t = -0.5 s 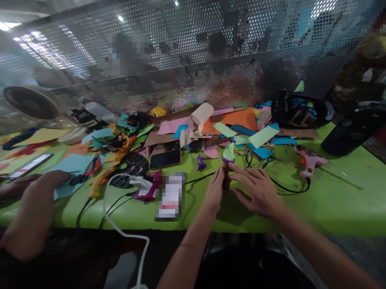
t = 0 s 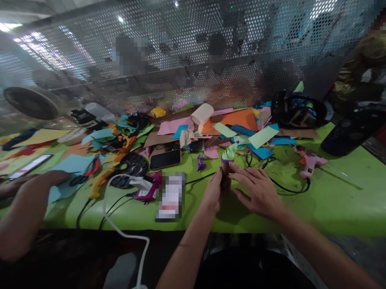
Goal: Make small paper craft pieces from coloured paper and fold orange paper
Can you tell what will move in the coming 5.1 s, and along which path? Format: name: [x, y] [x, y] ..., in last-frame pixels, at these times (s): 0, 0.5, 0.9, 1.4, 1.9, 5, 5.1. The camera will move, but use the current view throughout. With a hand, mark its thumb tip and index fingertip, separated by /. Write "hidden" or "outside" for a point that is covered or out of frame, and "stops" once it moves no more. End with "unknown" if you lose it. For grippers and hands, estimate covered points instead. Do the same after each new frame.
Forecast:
left hand: [224, 166]/[229, 173] [224, 167]/[227, 175] [223, 164]/[225, 176] [224, 165]/[230, 176] [235, 175]/[234, 169] [224, 171]/[248, 176] [229, 177]/[249, 186]
right hand: [235, 188]/[229, 178] [236, 187]/[230, 177] [237, 186]/[230, 175] [237, 186]/[237, 182] [237, 178]/[235, 165] [225, 190]/[223, 209] [218, 195]/[220, 213]

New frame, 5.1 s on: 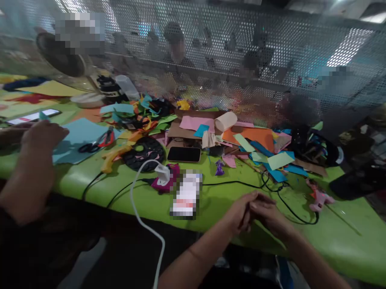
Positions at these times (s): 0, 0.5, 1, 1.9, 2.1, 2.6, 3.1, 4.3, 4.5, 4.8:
larger brown paper sheet: hidden hidden [243, 155] [256, 200] [262, 203] [266, 203] [266, 210] [261, 210] stops
small brown paper scrap: hidden hidden [236, 151] [245, 185] [244, 184] [243, 180] [239, 176] stops
left hand: [259, 191]/[273, 204] [241, 200]/[244, 198] [235, 197]/[238, 194] [251, 215]/[252, 194] [248, 211]/[251, 194] [255, 197]/[255, 183] [259, 199]/[258, 185] [256, 217]/[262, 206] [258, 226]/[263, 214] [259, 227]/[262, 213]
right hand: [247, 205]/[240, 222] [244, 167]/[239, 164] [248, 162]/[240, 159] [271, 214]/[266, 217] [279, 215]/[275, 218] [283, 219]/[281, 221] [286, 224]/[285, 224] [270, 208]/[266, 201] [268, 208]/[263, 202] [274, 200]/[269, 197]

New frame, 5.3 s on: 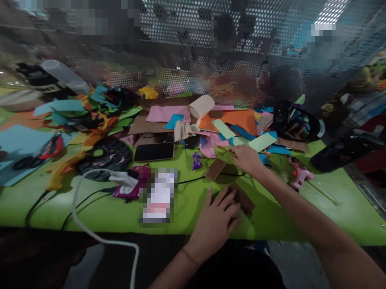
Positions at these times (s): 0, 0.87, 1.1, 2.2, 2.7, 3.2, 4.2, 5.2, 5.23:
small brown paper scrap: [215, 169] [218, 165] [216, 161] [218, 158] stops
yellow patterned pencil: [227, 149] [225, 157] [232, 153] [265, 187] [265, 186] [266, 188] [263, 187] [267, 192] [267, 192]
left hand: [240, 219]/[242, 206] [240, 221]/[240, 212] [234, 218]/[239, 210] [228, 215]/[238, 204] [230, 217]/[239, 206] [233, 222]/[240, 208] [231, 217]/[238, 207] stops
right hand: [234, 156]/[230, 151] [230, 160]/[223, 157] [228, 158]/[225, 145] [260, 182]/[249, 184] [249, 185]/[255, 185] [249, 188]/[252, 188] [247, 186]/[251, 188] [252, 197]/[256, 198] [252, 197]/[256, 199]

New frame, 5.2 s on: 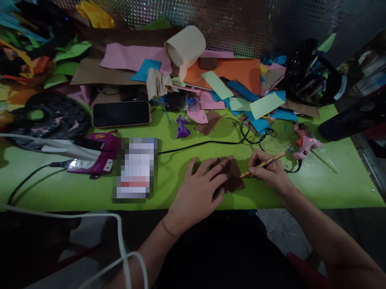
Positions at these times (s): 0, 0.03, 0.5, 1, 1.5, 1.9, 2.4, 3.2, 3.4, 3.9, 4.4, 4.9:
yellow patterned pencil: [267, 163] [267, 163] [266, 168] [262, 157] [261, 160] [266, 169] [263, 160] [263, 164] [266, 174] [263, 159] [257, 156] [260, 164]
right hand: [248, 169]/[253, 171] [249, 170]/[253, 172] [250, 177]/[256, 178] [244, 157]/[248, 158] [244, 159]/[248, 162] [247, 175]/[252, 178] [245, 162]/[248, 163] [244, 168]/[248, 170] [247, 178]/[252, 181] [245, 159]/[248, 161] [238, 155]/[243, 157] [239, 165]/[244, 167]

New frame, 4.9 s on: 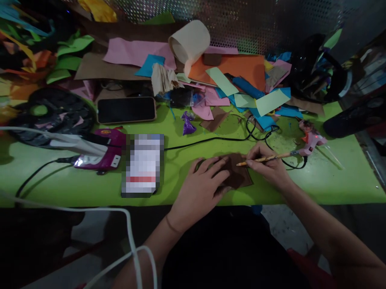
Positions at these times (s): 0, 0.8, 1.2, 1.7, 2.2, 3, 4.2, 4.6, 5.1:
yellow patterned pencil: [267, 159] [270, 162] [262, 153] [263, 154] [271, 176] [259, 154] [270, 168] [258, 155] [263, 167]
left hand: [229, 186]/[231, 176] [227, 185]/[229, 178] [230, 186]/[230, 176] [229, 185]/[230, 177] [225, 185]/[229, 178] [227, 186]/[231, 176] [220, 187]/[227, 176] stops
right hand: [246, 160]/[251, 163] [249, 164]/[252, 166] [242, 153]/[246, 154] [243, 154]/[248, 157] [250, 180]/[255, 182] [239, 153]/[244, 155] [246, 169]/[251, 171] [238, 153]/[242, 155] [241, 169]/[246, 172]

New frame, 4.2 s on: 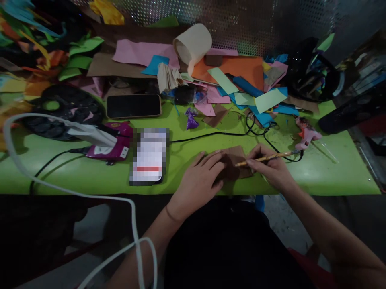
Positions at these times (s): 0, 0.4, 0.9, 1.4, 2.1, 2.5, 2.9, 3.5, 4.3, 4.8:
yellow patterned pencil: [267, 158] [256, 147] [261, 157] [265, 165] [254, 148] [255, 150] [265, 171] [252, 150] [264, 172] [250, 151]
left hand: [222, 178]/[227, 168] [225, 178]/[227, 167] [223, 178]/[227, 167] [222, 178]/[227, 168] [226, 179]/[226, 168] [222, 177]/[227, 166] [216, 178]/[227, 166] [219, 179]/[224, 163] [213, 176]/[222, 166] [216, 177]/[221, 166]
right hand: [245, 159]/[250, 162] [238, 145]/[242, 148] [241, 160]/[245, 163] [245, 168]/[250, 171] [236, 147]/[239, 149] [237, 151]/[242, 154] [243, 172]/[249, 177] [233, 148]/[238, 150] [241, 174]/[247, 178] [231, 150]/[236, 152]

